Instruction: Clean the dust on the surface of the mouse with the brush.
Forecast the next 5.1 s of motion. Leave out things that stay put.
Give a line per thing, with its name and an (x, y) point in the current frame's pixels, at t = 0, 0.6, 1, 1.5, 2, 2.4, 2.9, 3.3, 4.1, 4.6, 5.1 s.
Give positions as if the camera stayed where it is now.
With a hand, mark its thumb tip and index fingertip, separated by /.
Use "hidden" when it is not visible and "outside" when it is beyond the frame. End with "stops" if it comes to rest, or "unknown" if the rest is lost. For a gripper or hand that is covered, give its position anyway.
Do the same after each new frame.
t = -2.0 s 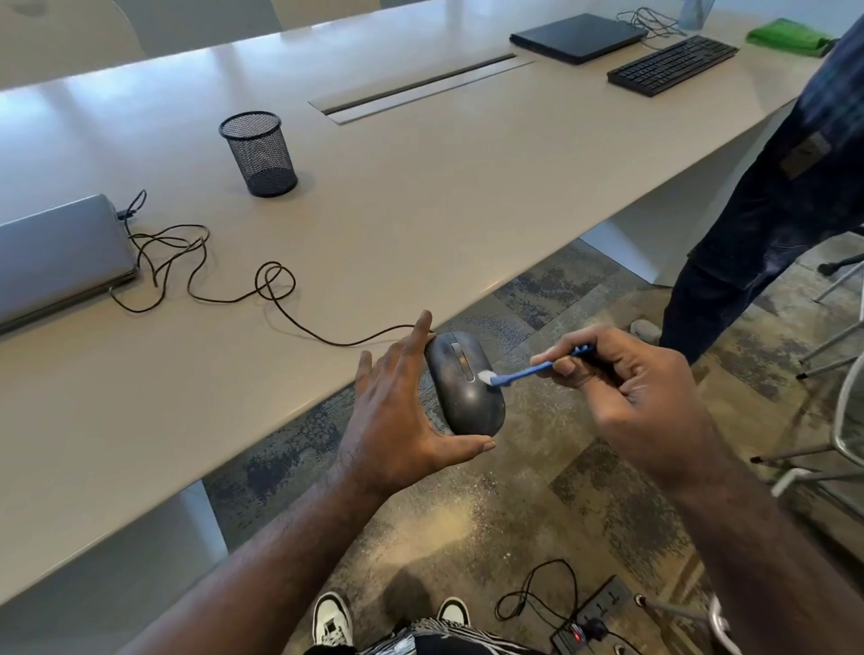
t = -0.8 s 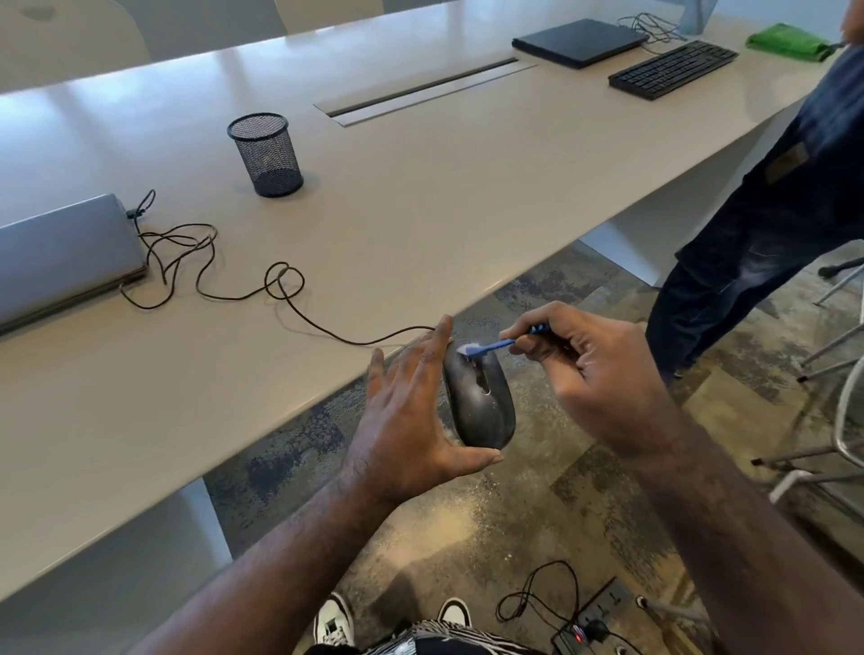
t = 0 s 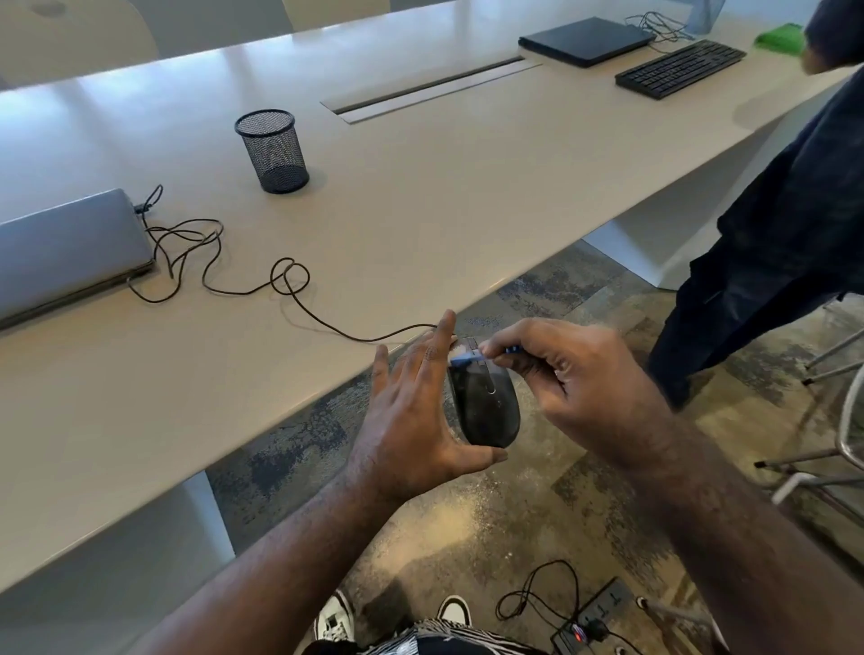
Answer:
dark gray wired mouse: (485, 394) (482, 389) (477, 380) (471, 374) (470, 374) (471, 376) (467, 375) (464, 375) (475, 397) stops
small blue brush: (487, 355) (500, 384) (531, 368) (532, 384) (533, 382) (535, 383) (547, 365) (553, 363) (502, 344) (494, 344) (482, 347)
left hand: (511, 455)/(442, 305) (512, 449)/(441, 305) (509, 436)/(431, 297) (503, 430)/(423, 294) (506, 432)/(423, 294) (507, 432)/(422, 299) (501, 431)/(417, 298) (497, 431)/(416, 300) (503, 455)/(434, 311) (505, 462)/(439, 312) (505, 464)/(437, 311)
right hand: (506, 359)/(487, 344) (525, 383)/(503, 367) (552, 367)/(535, 353) (554, 378)/(539, 366) (556, 366)/(549, 360) (558, 370)/(549, 364) (571, 364)/(562, 349) (580, 366)/(571, 350) (523, 341)/(507, 331) (520, 335)/(503, 325) (508, 345)/(491, 330)

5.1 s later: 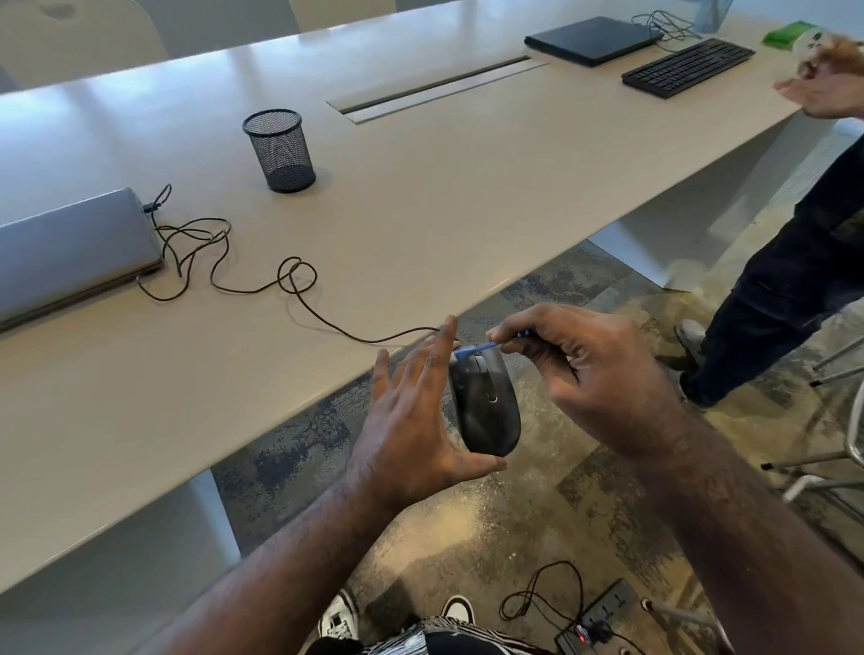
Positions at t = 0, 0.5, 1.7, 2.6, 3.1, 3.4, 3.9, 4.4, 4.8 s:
dark gray wired mouse: (485, 401) (477, 391) (477, 384) (470, 369) (475, 376) (477, 376) (464, 374) (455, 368) (454, 367)
small blue brush: (490, 346) (523, 382) (525, 382) (547, 386) (534, 338) (529, 301) (536, 304) (525, 320) (554, 371)
left hand: (512, 463)/(445, 310) (509, 450)/(431, 303) (508, 445)/(431, 300) (504, 426)/(420, 295) (505, 432)/(424, 296) (504, 436)/(425, 301) (491, 435)/(410, 306) (484, 429)/(395, 305) (489, 426)/(395, 295)
right hand: (516, 344)/(499, 329) (544, 371)/(527, 366) (544, 369)/(528, 359) (570, 369)/(560, 363) (559, 326)/(548, 320) (559, 298)/(544, 285) (565, 298)/(553, 288) (560, 309)/(546, 303) (581, 349)/(573, 346)

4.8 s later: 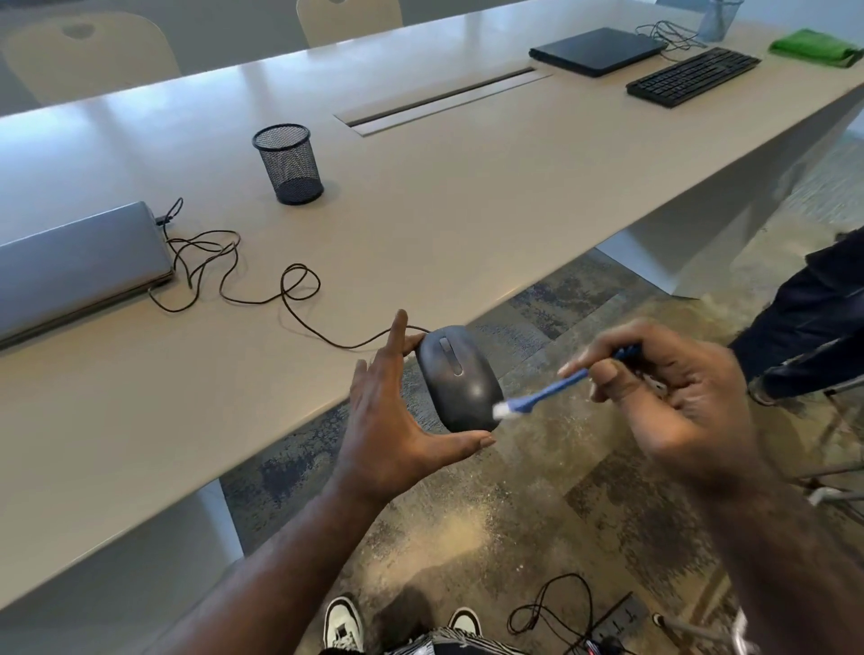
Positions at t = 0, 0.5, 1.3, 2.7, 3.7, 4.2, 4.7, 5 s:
dark gray wired mouse: (459, 380) (478, 390) (489, 405) (472, 381) (454, 377) (438, 368) (442, 367) (447, 367)
small blue brush: (559, 385) (520, 371) (493, 397) (523, 367) (501, 365) (512, 390) (530, 368) (523, 364)
left hand: (494, 439)/(401, 308) (514, 450)/(424, 297) (529, 462)/(441, 302) (511, 445)/(409, 290) (494, 441)/(399, 288) (481, 425)/(374, 286) (486, 425)/(379, 284) (488, 426)/(383, 286)
right hand: (586, 363)/(578, 360) (547, 363)/(534, 353) (522, 397)/(490, 383) (546, 364)/(532, 353) (521, 357)/(505, 347) (536, 373)/(526, 369) (555, 351)/(545, 342) (555, 339)/(544, 334)

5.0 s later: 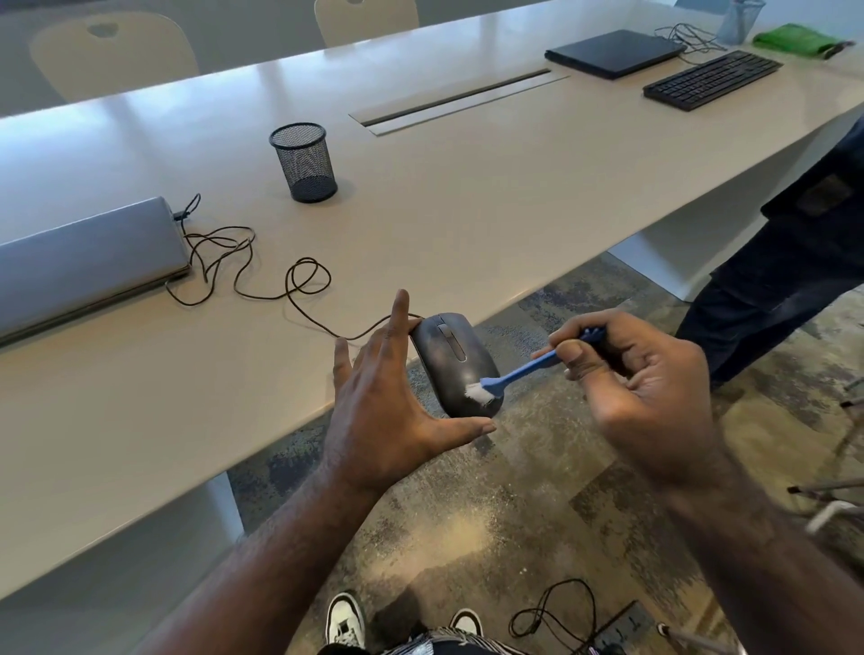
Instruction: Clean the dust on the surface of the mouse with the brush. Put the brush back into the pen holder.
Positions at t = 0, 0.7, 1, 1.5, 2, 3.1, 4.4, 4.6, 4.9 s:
dark gray wired mouse: (458, 366) (470, 378) (466, 383) (472, 385) (444, 371) (339, 304) (343, 311) stops
small blue brush: (535, 365) (530, 314) (495, 348) (487, 383) (514, 356) (364, 246) (374, 240) (375, 216) (331, 149)
left hand: (498, 425)/(396, 284) (508, 442)/(415, 287) (504, 448)/(413, 290) (509, 453)/(417, 291) (483, 432)/(385, 282) (368, 341)/(279, 240) (338, 314)/(287, 259) (276, 307)/(241, 270) (193, 320)/(159, 291)
right hand: (567, 341)/(556, 335) (560, 311)/(547, 300) (518, 341)/(504, 330) (515, 367)/(492, 359) (533, 336)/(526, 333) (389, 260)/(380, 258) (401, 250)/(395, 245) (400, 219)/(398, 213) (357, 136)/(356, 133)

